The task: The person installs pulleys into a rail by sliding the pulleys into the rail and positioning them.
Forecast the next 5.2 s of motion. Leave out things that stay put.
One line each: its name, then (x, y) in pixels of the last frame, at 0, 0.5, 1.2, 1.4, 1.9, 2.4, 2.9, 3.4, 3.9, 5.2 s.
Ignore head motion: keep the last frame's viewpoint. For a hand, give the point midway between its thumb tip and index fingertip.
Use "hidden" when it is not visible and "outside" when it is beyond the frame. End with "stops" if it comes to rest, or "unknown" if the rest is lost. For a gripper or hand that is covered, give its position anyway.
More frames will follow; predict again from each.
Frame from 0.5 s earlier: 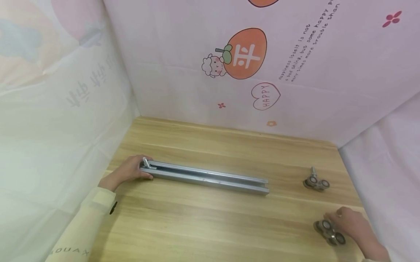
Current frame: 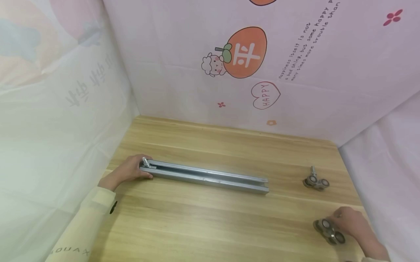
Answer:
metal four-wheel pulley with bolt: (329, 230) (329, 230) (321, 213) (320, 207) (318, 204) (318, 204) (317, 203) (315, 203) (308, 198) (285, 187)
right hand: (335, 221) (337, 217) (335, 198) (334, 198) (329, 196) (328, 200) (329, 201) (325, 198) (317, 194) (295, 185)

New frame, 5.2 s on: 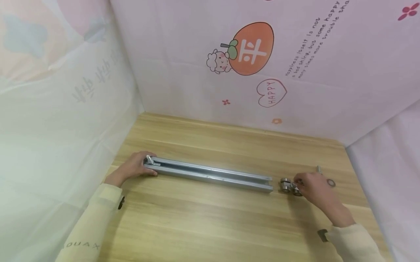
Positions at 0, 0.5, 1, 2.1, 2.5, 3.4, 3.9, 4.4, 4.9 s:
metal four-wheel pulley with bolt: (290, 187) (284, 186) (280, 185) (278, 187) (275, 185) (267, 182) (260, 181) (255, 180) (249, 179)
right hand: (300, 185) (293, 184) (288, 183) (283, 185) (279, 184) (271, 182) (266, 181) (261, 181) (256, 180)

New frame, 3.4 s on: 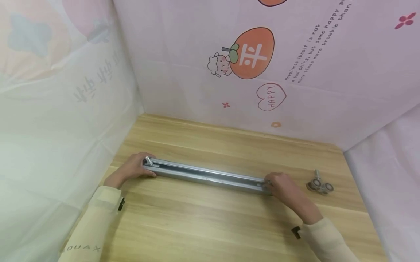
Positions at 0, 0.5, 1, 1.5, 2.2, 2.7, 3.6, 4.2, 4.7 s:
metal four-wheel pulley with bolt: (266, 185) (259, 183) (254, 183) (248, 181) (236, 180) (229, 178) (215, 176) (207, 174) (202, 174)
right hand: (270, 185) (264, 183) (260, 183) (255, 182) (245, 180) (237, 178) (223, 175) (213, 174) (208, 174)

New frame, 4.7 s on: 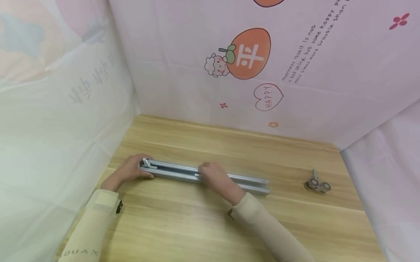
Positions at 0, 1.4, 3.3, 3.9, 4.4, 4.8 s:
right hand: (206, 174) (239, 157) (323, 175) (318, 178) stops

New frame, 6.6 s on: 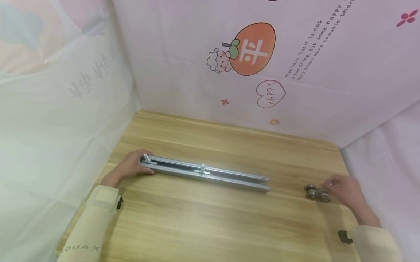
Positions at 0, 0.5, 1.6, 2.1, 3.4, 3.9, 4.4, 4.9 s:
metal four-wheel pulley with bolt: (318, 193) (317, 194) (316, 194) (305, 194) (278, 187) (274, 186) (273, 185) (270, 185)
right hand: (327, 185) (326, 188) (324, 194) (313, 193) (285, 185) (281, 185) (278, 185) (275, 185)

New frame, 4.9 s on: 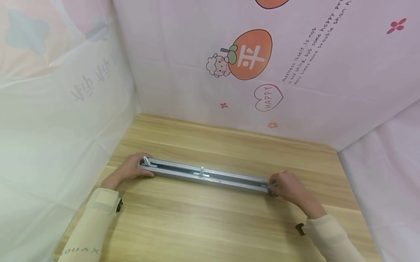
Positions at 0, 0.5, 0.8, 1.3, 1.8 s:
metal four-wheel pulley with bolt: (268, 186) (265, 185) (263, 184) (257, 183) hidden
right hand: (273, 187) (269, 185) (267, 185) (262, 184) unknown

